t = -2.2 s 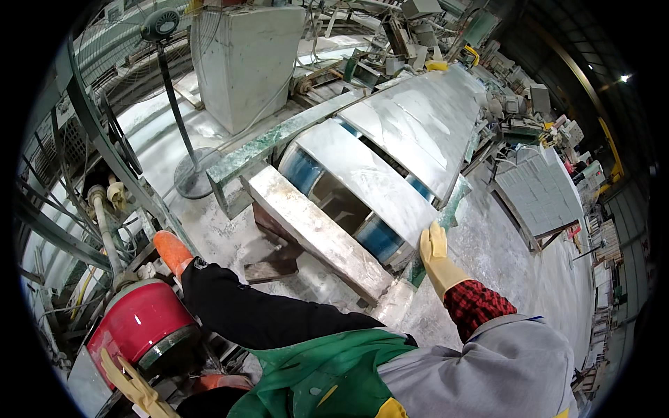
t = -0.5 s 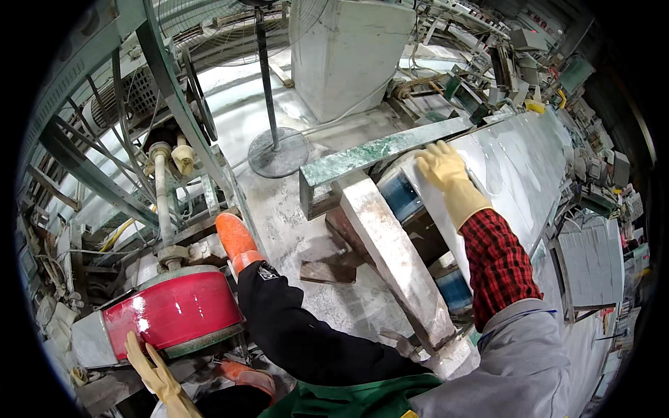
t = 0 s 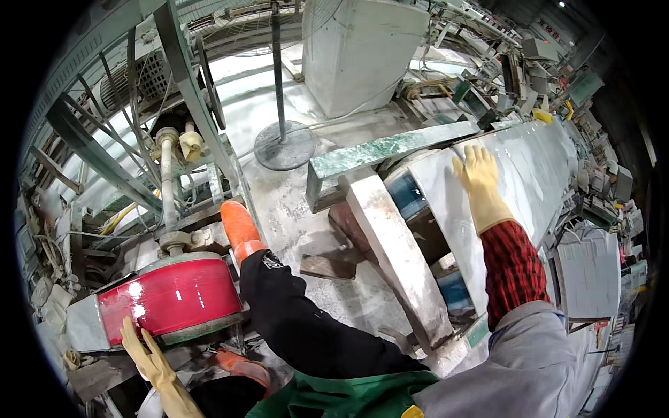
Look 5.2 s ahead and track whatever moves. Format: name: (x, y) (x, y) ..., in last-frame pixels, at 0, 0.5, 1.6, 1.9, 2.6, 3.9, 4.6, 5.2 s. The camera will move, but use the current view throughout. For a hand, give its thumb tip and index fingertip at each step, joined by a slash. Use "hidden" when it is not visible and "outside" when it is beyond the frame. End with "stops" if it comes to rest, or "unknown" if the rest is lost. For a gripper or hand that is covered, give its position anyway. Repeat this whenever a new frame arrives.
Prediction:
white marble slab: (456, 214) (453, 208) (331, 145) (114, 291) (117, 318) (102, 350) hidden hidden
left hand: (142, 333)/(128, 318) (144, 328)/(129, 314) (182, 315)/(171, 289) (128, 286)/(140, 262) (127, 317)/(129, 300) (129, 364)/(136, 348) (125, 361)/(129, 345) (138, 338)/(145, 332)
right hand: (457, 162)/(467, 150) (460, 277)/(481, 241) (417, 188)/(424, 178) (200, 243)/(185, 245) (189, 231)/(189, 230) (188, 253)/(192, 233) (170, 268)/(165, 247) (231, 365)/(244, 349)

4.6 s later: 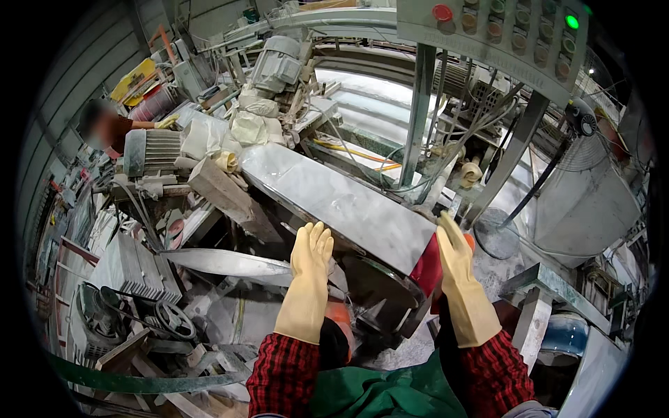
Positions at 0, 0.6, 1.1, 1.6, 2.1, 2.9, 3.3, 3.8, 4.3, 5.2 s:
left hand: (302, 228)/(312, 225) (331, 231)/(343, 236) (337, 233)/(350, 242) (338, 234)/(351, 244) stops
right hand: (438, 232)/(443, 218) (386, 323)/(397, 324) (383, 324)/(383, 318) (383, 325)/(386, 320) (381, 325)/(380, 319) (372, 325)/(382, 322) stops

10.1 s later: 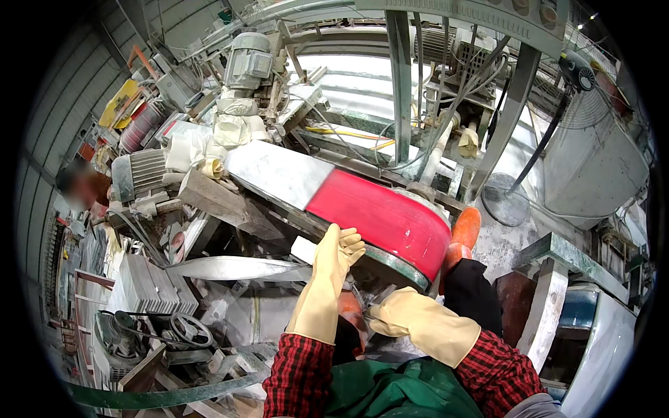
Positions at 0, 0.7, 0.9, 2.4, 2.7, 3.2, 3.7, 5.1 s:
white marble slab: (603, 350) (603, 350) (603, 350) (605, 350) (598, 250) (365, 194) (316, 210) (345, 206)
left hand: (334, 225)/(351, 231) (335, 224)/(351, 230) (335, 225)/(349, 231) (337, 222)/(353, 227) (427, 238)/(439, 236) (311, 211)/(341, 191) (279, 218)/(301, 205) (313, 232)/(318, 225)
right hand: (378, 320)/(388, 317) (412, 294)/(408, 291) (531, 238)/(518, 232) (605, 365)/(608, 363) (604, 294)/(608, 287) (399, 226)/(394, 211) (451, 191)/(453, 191) (456, 211)/(446, 208)

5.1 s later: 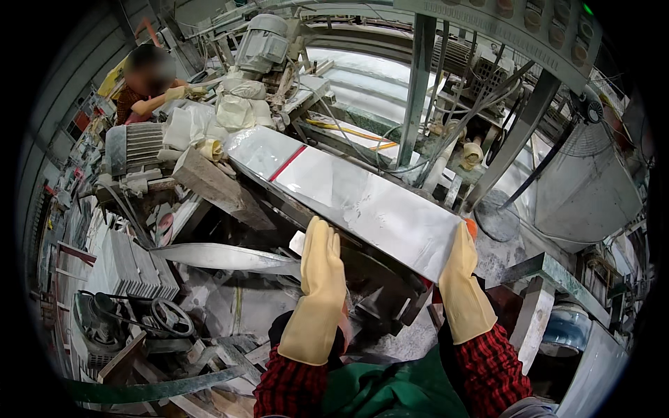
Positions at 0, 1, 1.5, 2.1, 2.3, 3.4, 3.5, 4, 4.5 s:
white marble slab: (366, 207) (346, 200) (347, 198) (347, 198) (347, 198) (347, 198) (347, 198) (358, 186) (344, 183)
left hand: (318, 228)/(320, 222) (305, 231)/(303, 223) (295, 224)/(296, 220) (313, 222)/(315, 217) (312, 223)/(314, 219) (354, 228)/(328, 203) (368, 239)/(347, 208) (395, 226)/(395, 193) (394, 207)/(390, 179)
right hand: (459, 222)/(450, 218) (446, 217)/(449, 206) (446, 213)/(448, 202) (425, 232)/(419, 222) (419, 234)/(416, 221) (448, 227)/(442, 215) (450, 226)/(443, 213) (460, 225)/(454, 207) (449, 223)/(440, 211)

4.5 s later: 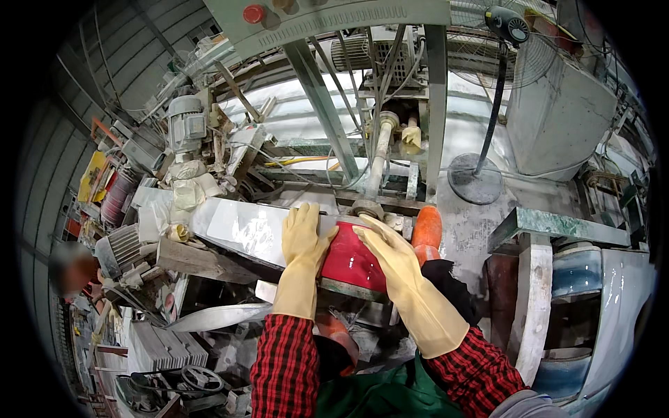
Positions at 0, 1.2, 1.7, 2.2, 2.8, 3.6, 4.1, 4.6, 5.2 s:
left hand: (333, 230)/(318, 206) (281, 262)/(267, 254) (280, 263)/(270, 252) (258, 268)/(257, 261) (256, 267)/(254, 259) (254, 269)/(252, 261) (252, 265)/(236, 258) unknown
right hand: (368, 233)/(364, 220) (352, 260)/(348, 245) (344, 272)/(339, 258) (320, 276)/(320, 257) (322, 271)/(321, 254) (323, 273)/(320, 257) (324, 272)/(321, 253) (541, 260)/(541, 242) (570, 394)/(576, 389)

